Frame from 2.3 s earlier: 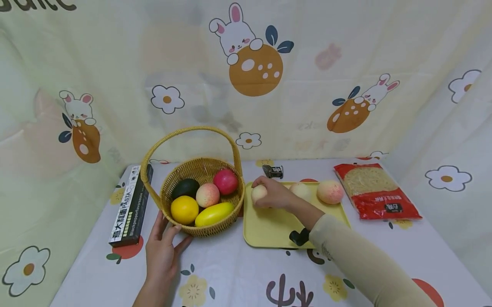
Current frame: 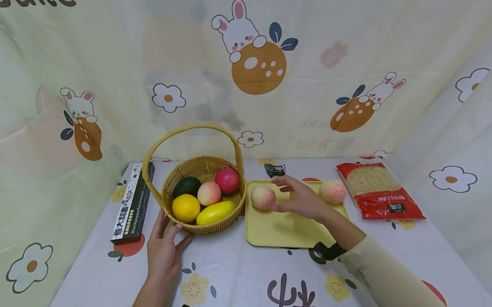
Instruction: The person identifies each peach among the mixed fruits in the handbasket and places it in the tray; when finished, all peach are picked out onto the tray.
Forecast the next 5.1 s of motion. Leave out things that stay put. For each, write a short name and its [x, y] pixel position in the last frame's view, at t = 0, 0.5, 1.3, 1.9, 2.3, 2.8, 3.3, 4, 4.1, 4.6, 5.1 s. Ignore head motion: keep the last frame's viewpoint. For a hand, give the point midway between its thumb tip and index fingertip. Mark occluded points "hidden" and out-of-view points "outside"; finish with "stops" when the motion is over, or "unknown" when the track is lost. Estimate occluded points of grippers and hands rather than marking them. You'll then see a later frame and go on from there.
right hand: [280, 192] [303, 202] [284, 201] [240, 198] [226, 193] [213, 192] [209, 198] [208, 202] [208, 202] [210, 200] [207, 197]

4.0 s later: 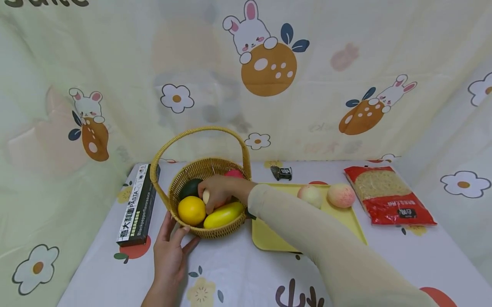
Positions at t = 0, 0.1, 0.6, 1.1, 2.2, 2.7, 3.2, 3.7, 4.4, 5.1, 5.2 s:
pink and cream peach: [211, 196] [211, 195] [210, 195] [210, 192] [217, 185] [243, 187] [274, 187] [305, 195] [290, 221] [273, 229] [272, 230]
right hand: [214, 205] [215, 204] [216, 202] [213, 199] [219, 188] [244, 190] [272, 189] [302, 196] [288, 220] [271, 228] [270, 230]

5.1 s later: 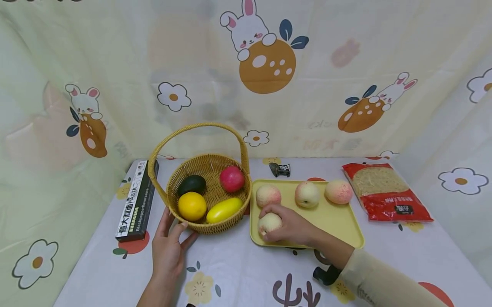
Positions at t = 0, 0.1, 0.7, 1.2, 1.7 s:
right hand: [269, 225] [268, 227] [268, 228] [274, 227] [286, 221]

